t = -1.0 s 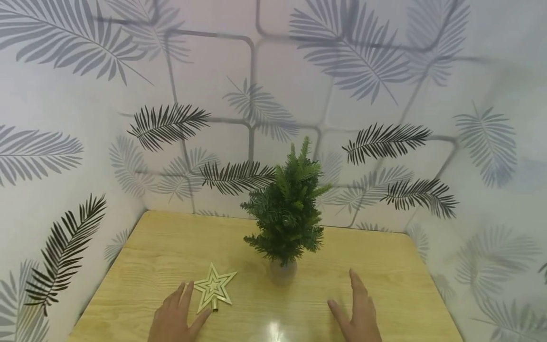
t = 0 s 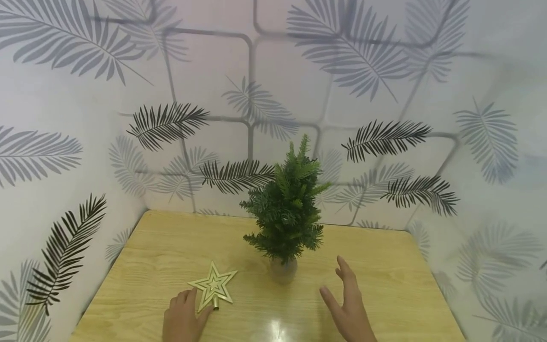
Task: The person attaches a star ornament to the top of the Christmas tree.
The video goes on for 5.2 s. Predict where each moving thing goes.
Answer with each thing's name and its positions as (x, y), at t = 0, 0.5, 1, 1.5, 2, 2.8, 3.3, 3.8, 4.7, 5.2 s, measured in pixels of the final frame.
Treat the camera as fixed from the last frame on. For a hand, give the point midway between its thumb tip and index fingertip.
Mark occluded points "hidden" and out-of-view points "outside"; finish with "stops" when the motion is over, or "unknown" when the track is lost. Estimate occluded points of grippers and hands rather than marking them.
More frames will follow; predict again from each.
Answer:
gold star tree topper: (213, 285) (213, 285) (214, 284) (217, 283) (210, 291) (210, 283) (207, 272) (200, 265) (202, 253) (197, 249)
left hand: (211, 288) (216, 286) (218, 287) (218, 290) (220, 303) (223, 298) (220, 285) (215, 282) (217, 273) (213, 269)
right hand: (327, 261) (325, 251) (321, 243) (323, 240) (318, 239) (320, 235) (318, 236) (316, 232) (321, 225) (320, 223)

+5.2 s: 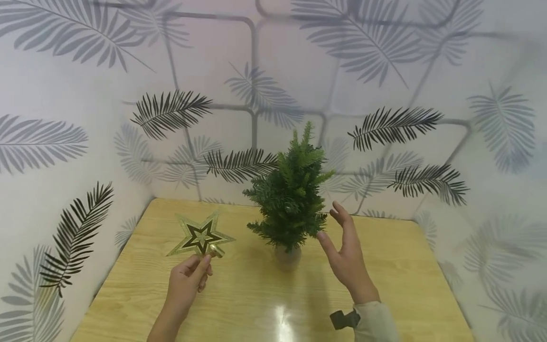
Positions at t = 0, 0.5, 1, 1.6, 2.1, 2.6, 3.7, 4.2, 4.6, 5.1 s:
gold star tree topper: (202, 237) (202, 237) (200, 231) (203, 223) (211, 204) (210, 196) (217, 182) (226, 175) (229, 172) (232, 165)
left hand: (218, 257) (218, 257) (216, 251) (217, 245) (224, 229) (225, 222) (231, 209) (239, 202) (242, 199) (244, 196)
right hand: (324, 213) (322, 209) (321, 202) (319, 196) (323, 187) (323, 182) (317, 166) (316, 158) (315, 154) (310, 149)

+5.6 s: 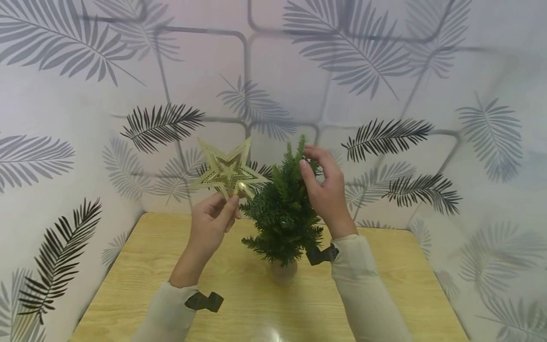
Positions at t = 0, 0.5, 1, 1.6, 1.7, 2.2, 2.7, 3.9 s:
gold star tree topper: (228, 171) (237, 160) (247, 141) (253, 116) (257, 113) (276, 99) (293, 107) (299, 113)
left hand: (242, 203) (249, 194) (257, 180) (270, 149) (271, 144) (282, 137) (289, 138) (291, 143)
right hand: (301, 158) (299, 153) (293, 158) (294, 159) (294, 159) (292, 160) (289, 159) (289, 164)

